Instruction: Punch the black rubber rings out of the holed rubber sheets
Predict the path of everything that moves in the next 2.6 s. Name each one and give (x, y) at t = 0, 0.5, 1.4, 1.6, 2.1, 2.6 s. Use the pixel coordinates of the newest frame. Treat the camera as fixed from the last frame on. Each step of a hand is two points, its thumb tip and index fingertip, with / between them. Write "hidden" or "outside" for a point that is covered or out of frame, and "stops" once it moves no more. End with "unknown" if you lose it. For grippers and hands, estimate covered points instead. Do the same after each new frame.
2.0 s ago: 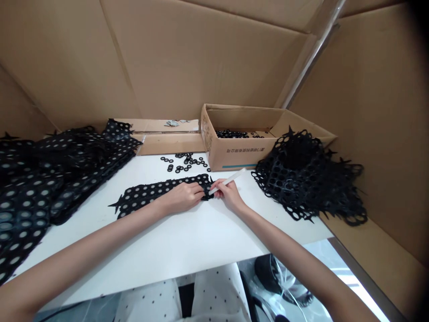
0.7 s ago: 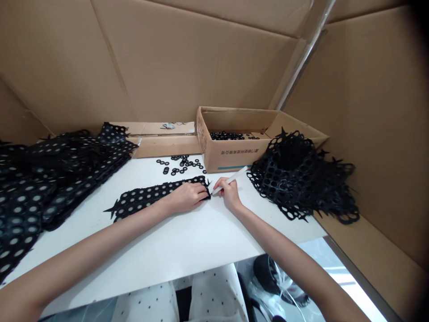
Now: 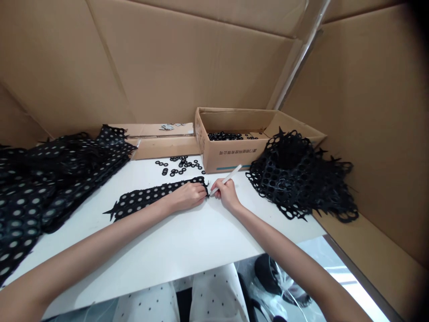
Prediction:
black perforated rubber sheet: (156, 194) (156, 195) (175, 199) (186, 195) (182, 197) (183, 195)
white pen-shaped poking tool: (227, 179) (226, 178) (233, 191) stops
left hand: (206, 197)/(204, 197) (205, 193)/(207, 196) (157, 187)/(152, 175) (178, 179)/(178, 168) (179, 179)/(182, 181) (175, 172)/(178, 178)
right hand: (217, 185)/(213, 190) (217, 183)/(213, 188) (207, 180)/(207, 170) (178, 179)/(177, 175) (184, 184)/(178, 184) (184, 182)/(181, 180)

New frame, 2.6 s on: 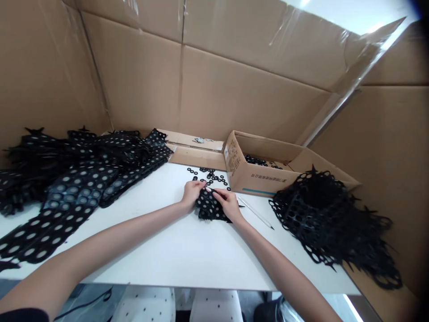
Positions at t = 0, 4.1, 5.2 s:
black perforated rubber sheet: (210, 205) (213, 213) (214, 210)
left hand: (208, 182)/(207, 188) (259, 178)/(262, 152) (213, 195)/(216, 194)

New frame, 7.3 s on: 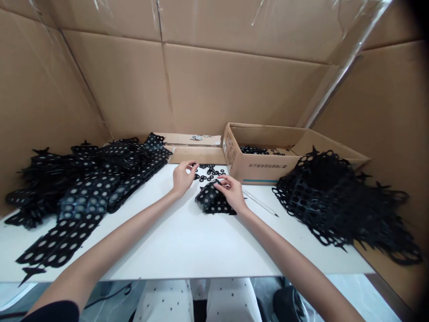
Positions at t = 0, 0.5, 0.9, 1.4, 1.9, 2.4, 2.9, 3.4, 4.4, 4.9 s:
black perforated rubber sheet: (213, 199) (216, 198) (220, 200) (219, 198) (215, 197) (219, 199) stops
left hand: (201, 167)/(199, 164) (201, 174)/(205, 173) (220, 183)/(221, 181) (206, 169)/(206, 172) (204, 172)/(205, 167) (219, 185)/(222, 181) (203, 169)/(205, 168) (221, 183)/(225, 176) (217, 187)/(218, 188) (217, 187)/(215, 191)

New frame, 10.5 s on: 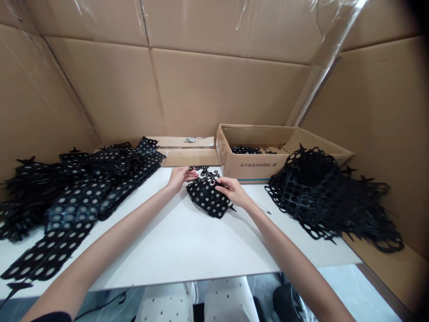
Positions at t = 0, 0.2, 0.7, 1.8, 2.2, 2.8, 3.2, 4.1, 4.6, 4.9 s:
left hand: (194, 169)/(197, 172) (193, 175)/(193, 174) (216, 187)/(220, 184) (213, 182)/(214, 177) (209, 178)/(213, 181) (197, 173)/(194, 170) (215, 185)/(218, 181) (203, 188)/(209, 184) (193, 178)/(197, 174) (211, 181)/(212, 176)

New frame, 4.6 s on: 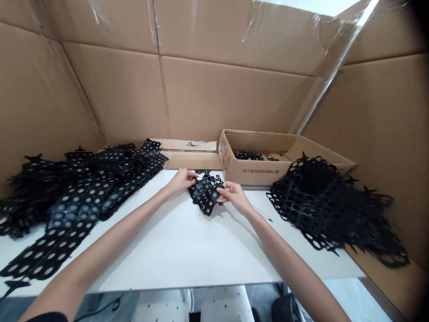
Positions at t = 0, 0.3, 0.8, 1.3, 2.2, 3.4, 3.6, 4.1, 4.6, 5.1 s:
black perforated rubber sheet: (206, 195) (208, 198) (215, 195) (210, 197) (213, 200) (213, 200) (215, 202) (214, 202) (212, 204) (216, 196)
left hand: (195, 181)/(199, 178) (213, 186)/(214, 181) (218, 188)/(223, 186) (222, 190)/(223, 184) (215, 182)/(217, 188) (217, 186)/(219, 182) (219, 189)/(224, 184) (219, 192)/(224, 183) (216, 194)/(223, 191) (201, 184)/(205, 184)
right hand: (218, 188)/(223, 190) (218, 188)/(220, 192) (219, 188)/(218, 193) (222, 186)/(221, 192) (222, 190)/(221, 193) (215, 195)/(214, 192) (217, 192)/(215, 192) (219, 190)/(219, 196) (220, 196)/(221, 203) (233, 187)/(231, 191)

